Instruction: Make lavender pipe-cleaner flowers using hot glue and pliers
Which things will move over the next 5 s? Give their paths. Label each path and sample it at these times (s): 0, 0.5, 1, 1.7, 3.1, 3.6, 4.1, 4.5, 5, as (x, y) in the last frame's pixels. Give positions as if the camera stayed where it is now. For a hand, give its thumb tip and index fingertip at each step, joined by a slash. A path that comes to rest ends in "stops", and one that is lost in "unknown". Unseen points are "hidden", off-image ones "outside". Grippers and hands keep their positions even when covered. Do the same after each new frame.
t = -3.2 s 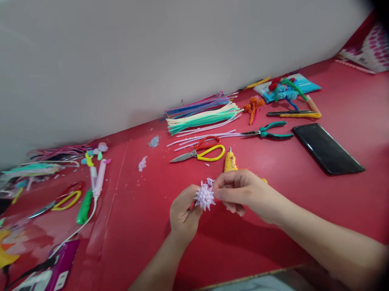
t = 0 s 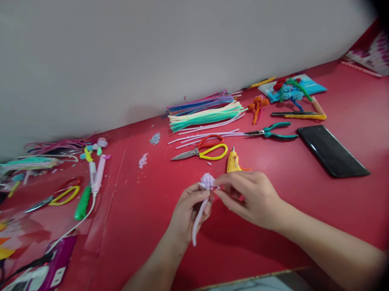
lavender pipe-cleaner flower: (207, 183) (209, 190) (205, 186) (197, 178) (200, 177) (201, 159) (211, 176) (228, 196) (220, 183)
left hand: (210, 192)/(210, 197) (207, 195)/(208, 205) (203, 191)/(208, 198) (202, 184)/(207, 187) (213, 189)/(208, 188) (208, 168)/(211, 171) (212, 181)/(213, 181) (222, 200)/(232, 206) (222, 196)/(224, 196)
right hand: (220, 192)/(217, 188) (218, 186)/(222, 196) (219, 179)/(229, 182) (204, 198)/(204, 203) (218, 198)/(221, 210) (223, 207)/(224, 196) (229, 183)/(230, 185) (226, 195)/(221, 194) (221, 213)/(226, 223)

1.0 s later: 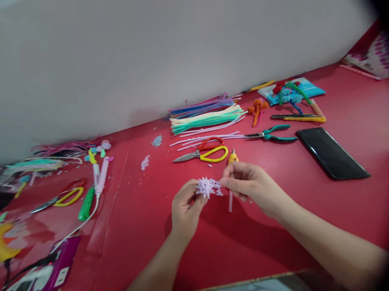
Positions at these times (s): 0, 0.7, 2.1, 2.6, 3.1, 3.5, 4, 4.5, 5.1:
lavender pipe-cleaner flower: (205, 188) (198, 179) (201, 178) (202, 161) (211, 177) (228, 198) (219, 184) (203, 178) (203, 179)
left hand: (204, 193)/(208, 199) (202, 185)/(207, 188) (212, 190)/(208, 189) (208, 170)/(211, 173) (212, 182)/(214, 183) (222, 201)/(232, 207) (222, 197)/(224, 197) (206, 184)/(205, 192) (202, 186)/(206, 189)
right hand: (219, 180)/(228, 183) (205, 199)/(205, 204) (218, 199)/(221, 210) (223, 207)/(224, 197) (229, 184)/(230, 186) (226, 196)/(221, 195) (221, 214)/(225, 224) (219, 216)/(216, 206) (239, 179)/(237, 176)

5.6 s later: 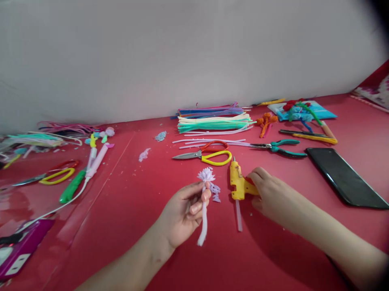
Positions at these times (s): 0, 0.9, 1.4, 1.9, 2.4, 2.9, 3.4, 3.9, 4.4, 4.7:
lavender pipe-cleaner flower: (207, 177) (225, 193) (231, 195) (209, 182) (202, 179) (204, 181) (205, 192) (200, 186) (202, 177) (201, 180)
yellow hot glue gun: (238, 183) (256, 188) (260, 184) (276, 221) (249, 233) (270, 231) (282, 235) (295, 248) (266, 230) (257, 232)
left hand: (205, 186)/(209, 188) (227, 202)/(222, 210) (229, 203)/(236, 213) (211, 190)/(209, 199) (204, 188)/(201, 200) (200, 190)/(199, 196) (199, 199)/(207, 195) (202, 190)/(205, 193) (203, 184)/(204, 192) (202, 187)/(203, 195)
right hand: (258, 197)/(249, 187) (233, 194)/(239, 189) (235, 189)/(239, 190) (254, 218)/(259, 217) (241, 227)/(252, 233) (253, 222)/(255, 222) (254, 221)/(252, 217) (257, 227)/(250, 220) (245, 225)/(250, 227) (245, 227)/(253, 236)

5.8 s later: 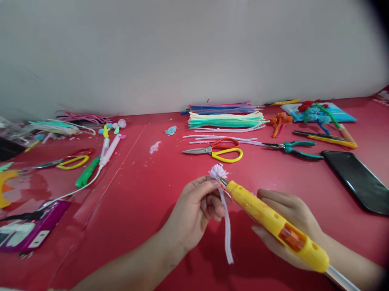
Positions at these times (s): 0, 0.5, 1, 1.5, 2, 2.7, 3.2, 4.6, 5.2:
lavender pipe-cleaner flower: (218, 173) (217, 173) (206, 163) (205, 164) (206, 165) (223, 180) (224, 181) (220, 187) (220, 187)
yellow hot glue gun: (275, 223) (273, 222) (260, 186) (249, 174) stops
left hand: (218, 182)/(221, 188) (218, 182)/(220, 190) (210, 170)/(207, 178) (208, 170)/(209, 179) (210, 171)/(209, 180) (225, 188)/(227, 193) (228, 187)/(226, 195) (212, 192)/(220, 186) (212, 192)/(229, 182)
right hand: (254, 221)/(268, 229) (255, 219)/(268, 229) (266, 198)/(262, 194) (246, 198)/(243, 202) (227, 190)/(222, 190) (233, 182)/(229, 185) (232, 180)/(230, 182) (231, 191)/(235, 197) (233, 198)/(234, 197)

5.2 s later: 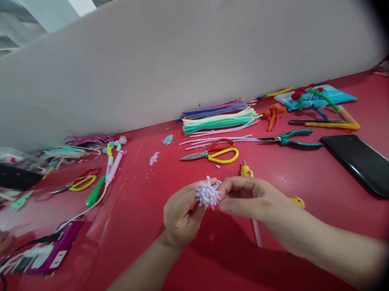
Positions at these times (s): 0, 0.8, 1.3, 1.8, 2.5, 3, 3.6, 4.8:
lavender pipe-cleaner flower: (208, 194) (207, 188) (209, 187) (204, 174) (203, 173) (210, 188) (216, 195) (206, 188)
yellow hot glue gun: (247, 174) (247, 174) (247, 174) (247, 174) (258, 184) (271, 168) (257, 172) (262, 190)
left hand: (205, 199)/(217, 187) (202, 193)/(209, 182) (205, 193)/(210, 187) (208, 182)/(210, 188) (205, 178)/(211, 185) (208, 191)/(216, 189) (215, 195)/(223, 197) (205, 189)/(212, 191)
right hand: (216, 205)/(221, 202) (217, 196)/(228, 202) (216, 196)/(225, 201) (236, 181)/(241, 186) (265, 192)/(258, 186) (259, 179)/(267, 177) (261, 185)/(263, 184) (265, 197)/(257, 193)

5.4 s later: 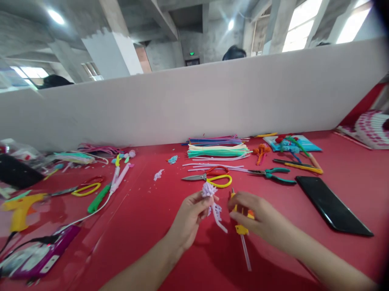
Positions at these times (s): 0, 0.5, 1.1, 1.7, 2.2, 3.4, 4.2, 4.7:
lavender pipe-cleaner flower: (209, 192) (217, 182) (223, 158) (218, 161) (217, 161) (217, 161) (216, 159) (220, 154)
left hand: (214, 198)/(217, 201) (221, 188)/(226, 194) (224, 166)/(224, 171) (223, 165)/(225, 165) (225, 163)/(224, 167) (228, 162)/(226, 163) (225, 162)/(223, 165) (223, 161)/(222, 163)
right hand: (233, 212)/(231, 212) (221, 205)/(224, 216) (219, 172)/(217, 179) (220, 168)/(219, 176) (220, 169)/(222, 180) (224, 171)/(228, 182) (220, 171)/(221, 180) (223, 164)/(225, 175)

